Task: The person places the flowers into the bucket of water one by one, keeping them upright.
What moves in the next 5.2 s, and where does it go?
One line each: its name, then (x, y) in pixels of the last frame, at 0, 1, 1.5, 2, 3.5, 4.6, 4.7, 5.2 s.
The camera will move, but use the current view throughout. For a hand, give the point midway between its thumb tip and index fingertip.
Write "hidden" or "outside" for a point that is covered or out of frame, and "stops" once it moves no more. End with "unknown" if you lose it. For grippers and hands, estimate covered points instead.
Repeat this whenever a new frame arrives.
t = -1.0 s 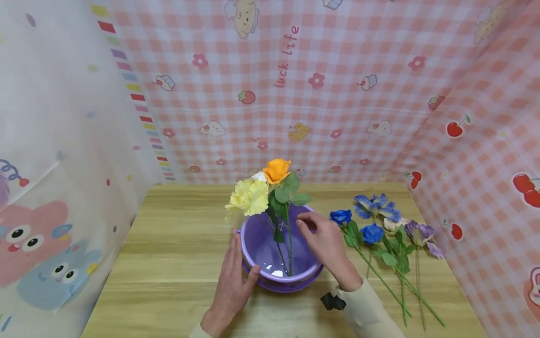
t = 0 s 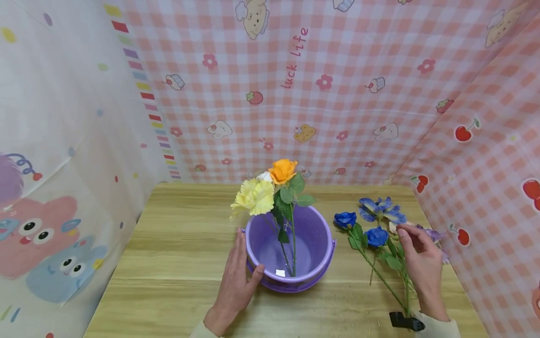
purple iris flower: (434, 237) (434, 237) (434, 237) (426, 239) (433, 225) (439, 191) (436, 188) (421, 179)
right hand: (392, 226) (416, 252) (416, 263) (413, 267) (414, 257) (411, 231) (409, 229) (392, 221)

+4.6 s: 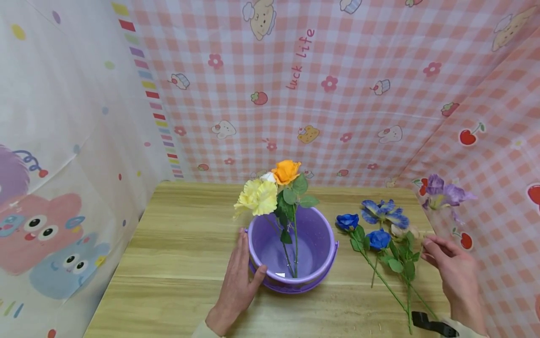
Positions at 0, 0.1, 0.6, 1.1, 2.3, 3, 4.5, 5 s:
purple iris flower: (444, 194) (441, 192) (425, 182) (410, 167) (354, 153) (323, 170) (324, 189) (324, 189)
right hand: (414, 234) (412, 232) (395, 223) (377, 211) (328, 199) (308, 213) (312, 220) (338, 219)

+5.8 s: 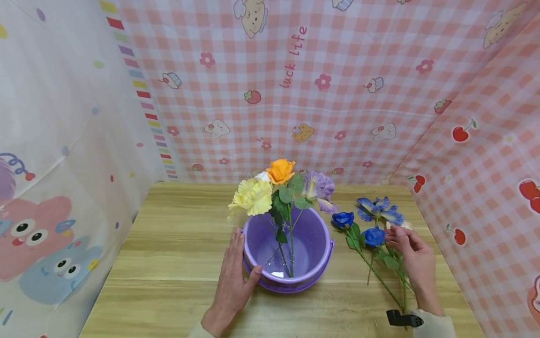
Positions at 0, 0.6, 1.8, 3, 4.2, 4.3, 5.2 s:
blue rose: (374, 238) (374, 238) (374, 238) (376, 223) (392, 178) (394, 174) (399, 151)
right hand: (386, 225) (402, 235) (400, 276) (401, 268) (393, 235) (392, 232) (381, 217)

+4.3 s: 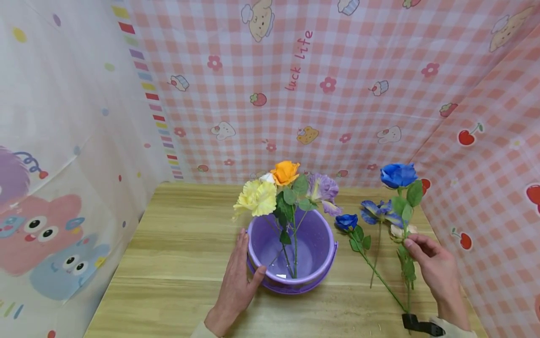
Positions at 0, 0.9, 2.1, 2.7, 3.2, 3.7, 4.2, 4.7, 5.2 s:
blue rose: (398, 177) (402, 153) (388, 132) (342, 137) (318, 149) (293, 163) (287, 169) (281, 173) (277, 178)
right hand: (396, 235) (385, 219) (360, 207) (329, 209) (312, 214) (302, 223) (299, 225) (293, 227) (289, 229)

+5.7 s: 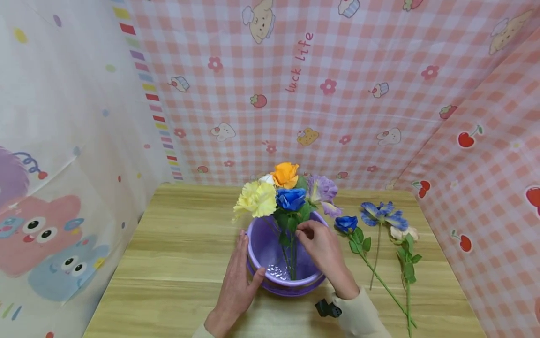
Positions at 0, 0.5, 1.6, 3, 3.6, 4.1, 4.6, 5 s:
cream rose: (404, 234) (404, 234) (404, 234) (404, 234) (404, 234) (402, 234) (404, 231) (413, 222)
right hand: (294, 228) (314, 221) (382, 231) (407, 270) (400, 283) (399, 286) (405, 282) (411, 277)

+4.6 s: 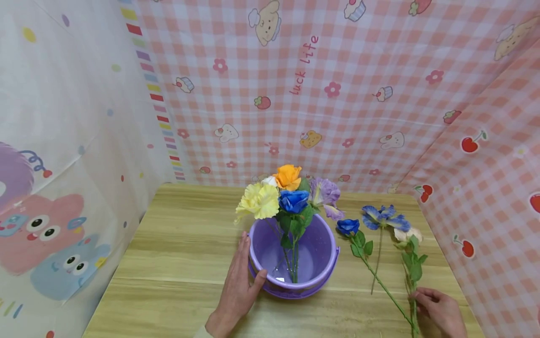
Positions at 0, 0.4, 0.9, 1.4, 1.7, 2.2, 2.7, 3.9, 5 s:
cream rose: (408, 236) (417, 226) (432, 207) (428, 181) (429, 173) (410, 160) (381, 149) (297, 158) (262, 177)
right hand: (406, 286) (413, 281) (413, 266) (405, 248) (400, 243) (382, 235) (357, 231) (304, 234) (289, 240)

